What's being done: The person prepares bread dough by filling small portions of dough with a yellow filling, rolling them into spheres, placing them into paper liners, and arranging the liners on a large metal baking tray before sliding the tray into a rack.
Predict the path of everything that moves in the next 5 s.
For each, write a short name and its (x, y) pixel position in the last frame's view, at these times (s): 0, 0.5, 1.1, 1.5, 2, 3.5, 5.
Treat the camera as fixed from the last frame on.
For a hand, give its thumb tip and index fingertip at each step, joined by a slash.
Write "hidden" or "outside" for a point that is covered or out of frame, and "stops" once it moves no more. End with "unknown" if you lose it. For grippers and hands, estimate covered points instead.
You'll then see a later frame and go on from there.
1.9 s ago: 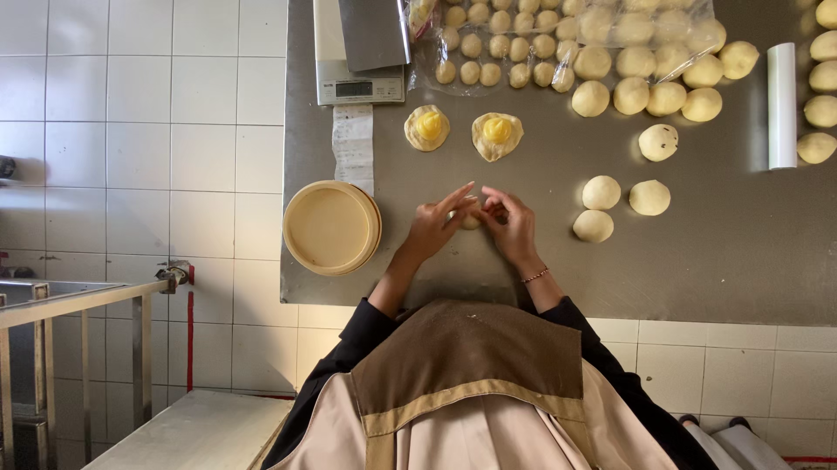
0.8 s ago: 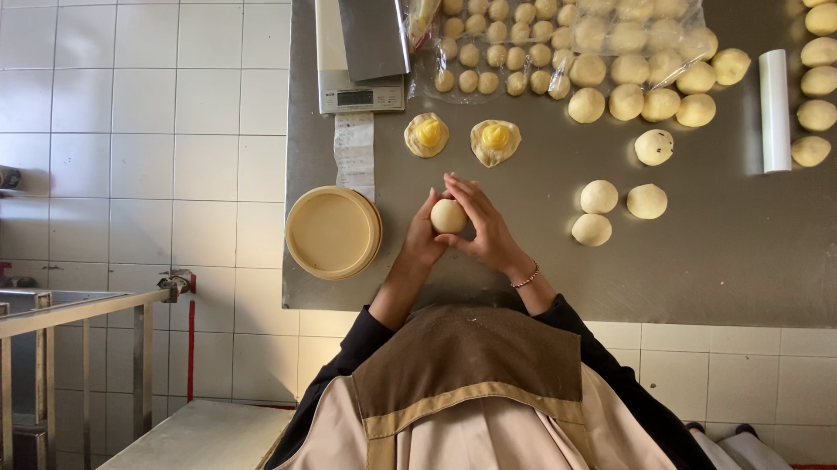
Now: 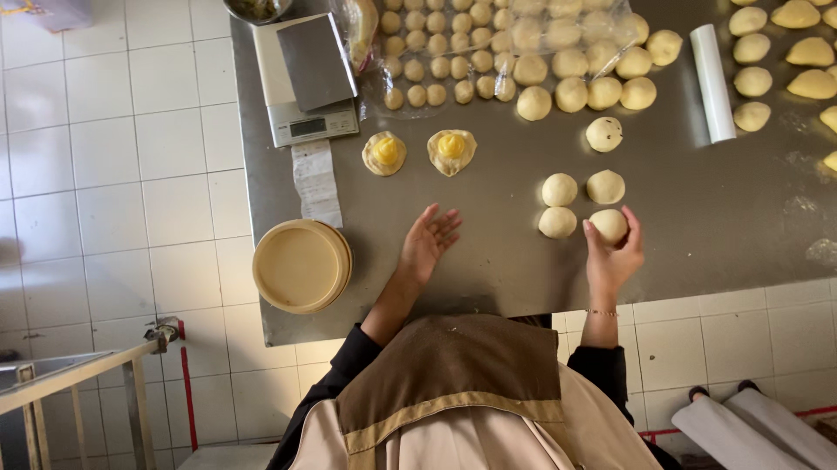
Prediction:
round filled dough ball: (608, 226) (591, 205) stops
dough piece with yellow filling: (451, 150) (451, 150) (451, 150) (437, 143) (436, 139) (438, 155) (453, 196)
left hand: (427, 211)/(439, 203) (443, 212)/(446, 200) (428, 176)/(416, 165) (424, 153)/(417, 154) (429, 151)/(409, 142) (417, 159)/(430, 155) (451, 199)/(443, 180)
right hand: (585, 221)/(621, 206) (528, 221)/(574, 214) (516, 190)/(544, 168) (454, 126)/(458, 124) (448, 110)/(458, 113) (449, 153)/(447, 141) (452, 190)/(450, 183)

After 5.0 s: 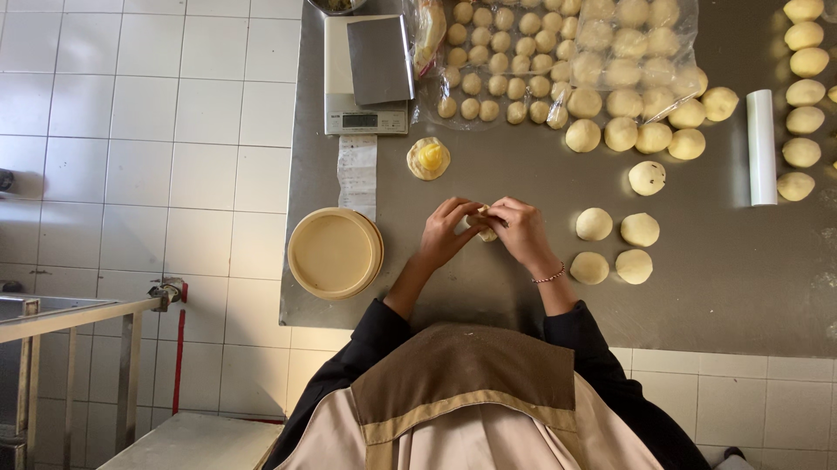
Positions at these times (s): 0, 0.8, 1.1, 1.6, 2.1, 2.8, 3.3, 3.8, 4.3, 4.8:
dough piece with yellow filling: (484, 225) (491, 227) (486, 227) (485, 219) (482, 218) (489, 222) (488, 224) (488, 227) (494, 238) (484, 235)
left hand: (481, 227)/(479, 206) (479, 215)/(479, 209) (480, 233)/(475, 227) (482, 227)/(478, 213) (486, 231)/(485, 219) (473, 221)/(472, 214) (485, 228)/(485, 211) (475, 214)/(475, 204) (501, 239)/(503, 222) (480, 207)/(488, 221)
right hand: (484, 218)/(484, 211) (501, 240)/(505, 236) (506, 222)/(503, 222) (495, 216)/(497, 212) (483, 227)/(490, 213) (503, 220)/(506, 215) (492, 232)/(491, 221) (490, 228)/(493, 225) (498, 226)/(501, 218) (492, 249)/(492, 233)

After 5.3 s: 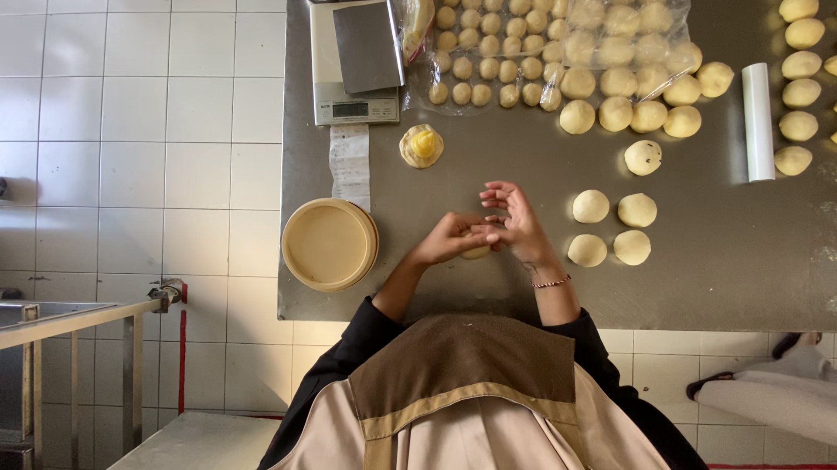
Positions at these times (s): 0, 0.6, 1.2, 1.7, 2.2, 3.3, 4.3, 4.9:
dough piece with yellow filling: (475, 244) (460, 225) (461, 244) (444, 225) (444, 237) (576, 169) (559, 155) (559, 155)
dough piece with yellow filling: (421, 145) (421, 145) (421, 145) (421, 145) (421, 145) (421, 145) (404, 154) (410, 155)
left hand: (489, 238)/(494, 236) (450, 199)/(444, 164) (465, 211)/(480, 197) (420, 194)/(458, 180) (431, 200)/(467, 193) (414, 195)/(441, 185) (395, 167)/(389, 157) (398, 164)/(394, 160)
right hand: (477, 227)/(488, 191) (468, 218)/(464, 204) (464, 230)/(469, 215) (447, 231)/(460, 178) (430, 248)/(440, 210) (569, 156)/(581, 149) (431, 130)/(420, 133) (429, 130)/(432, 137)

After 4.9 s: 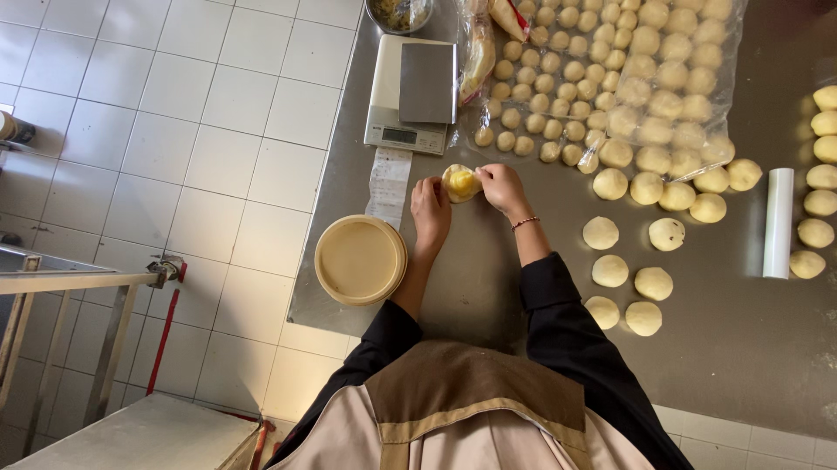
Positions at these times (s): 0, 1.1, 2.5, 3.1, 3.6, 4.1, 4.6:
dough piece with yellow filling: (460, 183) (457, 183) (489, 228) (488, 226) (487, 222) (496, 223) (499, 224)
left hand: (442, 186)/(440, 181) (444, 184)/(439, 180) (474, 214)/(475, 209) (473, 217)/(474, 212) (465, 207)/(455, 192) (488, 225)/(492, 208) (488, 219)/(487, 213)
right hand: (479, 166)/(479, 173) (471, 159)/(473, 162) (489, 221)/(491, 218) (496, 226)/(495, 220) (494, 223)/(494, 209) (496, 220)/(506, 205) (527, 221)/(526, 203)

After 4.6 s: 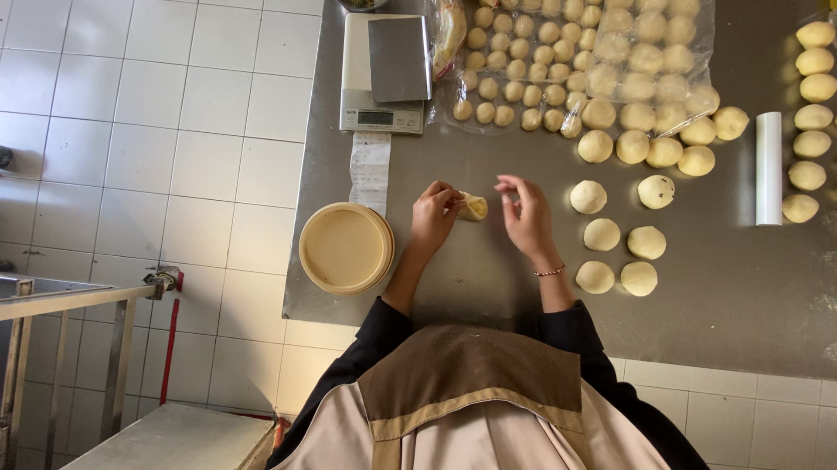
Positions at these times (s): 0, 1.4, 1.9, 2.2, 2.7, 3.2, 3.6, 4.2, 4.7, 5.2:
dough piece with yellow filling: (471, 206) (477, 199) (480, 192) (480, 194) (470, 196) (466, 196) (470, 196) (475, 203) (470, 208) (470, 210)
right hand: (502, 198)/(498, 181) (496, 185)/(490, 190) (501, 175)/(504, 178) (498, 176)/(500, 179) (473, 209)/(478, 196) (452, 221)/(469, 199) (467, 207)/(474, 201) (479, 203)/(485, 201) (470, 212)/(475, 207) (473, 210)/(479, 206)

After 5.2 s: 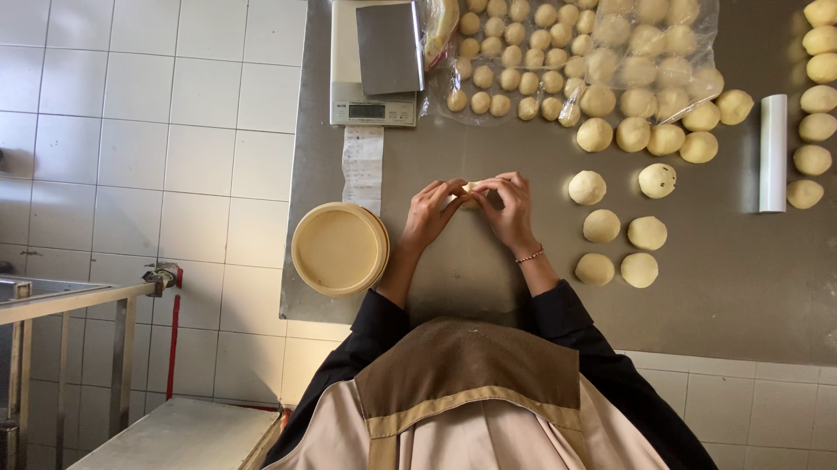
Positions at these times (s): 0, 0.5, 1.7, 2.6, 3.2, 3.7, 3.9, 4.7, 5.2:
left hand: (466, 198)/(463, 183) (463, 205)/(461, 198) (461, 198)/(457, 190) (468, 197)/(475, 183) (468, 197)/(463, 191) (468, 193)/(454, 152) (462, 188)/(445, 151) (459, 189)/(428, 154) (450, 194)/(449, 172)
right hand: (473, 193)/(479, 189) (492, 185)/(487, 184) (460, 212)/(472, 188) (475, 198)/(476, 194) (491, 202)/(490, 182) (482, 196)/(483, 190) (475, 199)/(476, 186) (470, 198)/(465, 189) (481, 193)/(483, 189)

